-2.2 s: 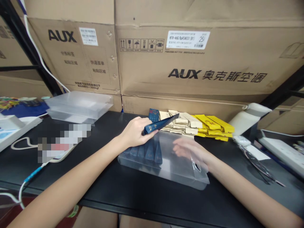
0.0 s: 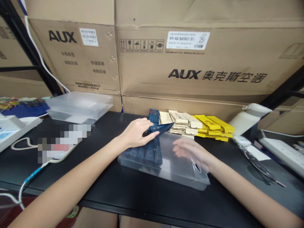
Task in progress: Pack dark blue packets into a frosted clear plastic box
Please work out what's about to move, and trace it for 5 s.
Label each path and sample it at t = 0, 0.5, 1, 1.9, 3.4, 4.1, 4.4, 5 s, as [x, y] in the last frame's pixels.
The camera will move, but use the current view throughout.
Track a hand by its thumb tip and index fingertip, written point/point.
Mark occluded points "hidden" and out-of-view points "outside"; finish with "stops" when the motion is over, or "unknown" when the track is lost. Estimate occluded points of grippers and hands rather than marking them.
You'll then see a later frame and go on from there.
dark blue packet: [160, 129] [160, 129] [161, 129] [170, 139] stops
left hand: [158, 132]/[154, 133] [157, 130]/[152, 135] [156, 130]/[154, 132] [160, 137]/[158, 134] [162, 142]/[156, 136] stops
right hand: [177, 143]/[174, 144] [177, 143]/[174, 144] [178, 151]/[172, 150] [200, 138]/[200, 148] [182, 144]/[180, 140] [184, 142]/[180, 141] [182, 144]/[179, 141] [182, 144]/[178, 140]

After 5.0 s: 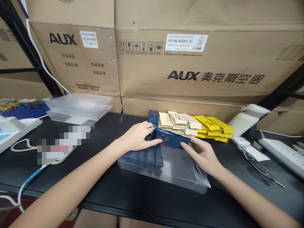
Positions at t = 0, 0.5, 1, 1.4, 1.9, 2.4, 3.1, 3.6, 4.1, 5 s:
left hand: [161, 141]/[157, 135] [161, 140]/[157, 136] [161, 139]/[157, 136] [160, 139]/[157, 136] [156, 135]/[153, 137] stops

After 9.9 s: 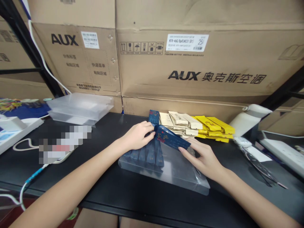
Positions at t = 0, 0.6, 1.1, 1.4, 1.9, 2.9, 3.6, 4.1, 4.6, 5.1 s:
dark blue packet: [172, 139] [172, 139] [177, 133] [188, 129] [202, 139] [187, 143] [176, 146] [173, 146] [168, 148] [160, 149]
frosted clear plastic box: [163, 163] [163, 163] [163, 163] [163, 157] [160, 152] [158, 148] [158, 148] [160, 153] [161, 154] [161, 156]
left hand: [155, 132]/[152, 136] [151, 133]/[154, 135] [151, 133]/[156, 134] [147, 131]/[150, 130] [147, 127]/[147, 131] [144, 124]/[143, 128] [143, 125]/[143, 129] [145, 127]/[146, 131] [144, 128]/[148, 128] [145, 129]/[149, 129]
right hand: [181, 149]/[177, 146] [182, 148]/[184, 152] [187, 141]/[189, 144] [201, 130]/[201, 131] [209, 125]/[208, 126] [188, 137]/[190, 139] [181, 141]/[183, 143] [179, 144]/[182, 145] [174, 153]/[173, 148] [173, 165]/[165, 151]

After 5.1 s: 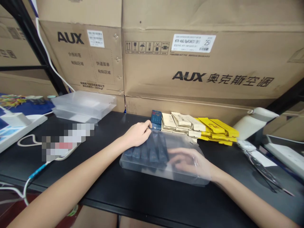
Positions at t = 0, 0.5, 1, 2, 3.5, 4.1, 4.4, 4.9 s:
dark blue packet: [162, 150] [162, 150] [163, 150] [163, 150] [162, 150] [167, 160] [167, 164] [167, 168]
frosted clear plastic box: [164, 157] [165, 157] [164, 157] [165, 157] [165, 158] [173, 175] [174, 178] [175, 179]
left hand: [148, 129]/[152, 129] [149, 129]/[152, 130] [150, 129]/[152, 130] [152, 130]/[153, 132] [155, 130]/[155, 133] [164, 138]/[162, 141] [165, 140]/[163, 142] [166, 140]/[163, 142]
right hand: [176, 167]/[167, 152] [176, 166]/[167, 153] [175, 166]/[168, 157] [174, 165]/[169, 160] [177, 158]/[167, 147] [172, 169]/[167, 141] [170, 174]/[166, 144] [172, 171]/[168, 149]

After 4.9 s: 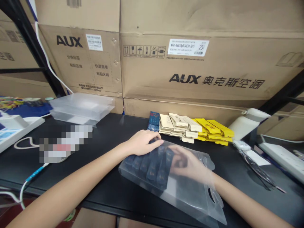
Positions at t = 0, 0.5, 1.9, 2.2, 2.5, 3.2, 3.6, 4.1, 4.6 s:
dark blue packet: [165, 168] [166, 170] [166, 174] stops
right hand: [169, 171]/[166, 150] [171, 171]/[165, 152] [171, 178]/[164, 149] stops

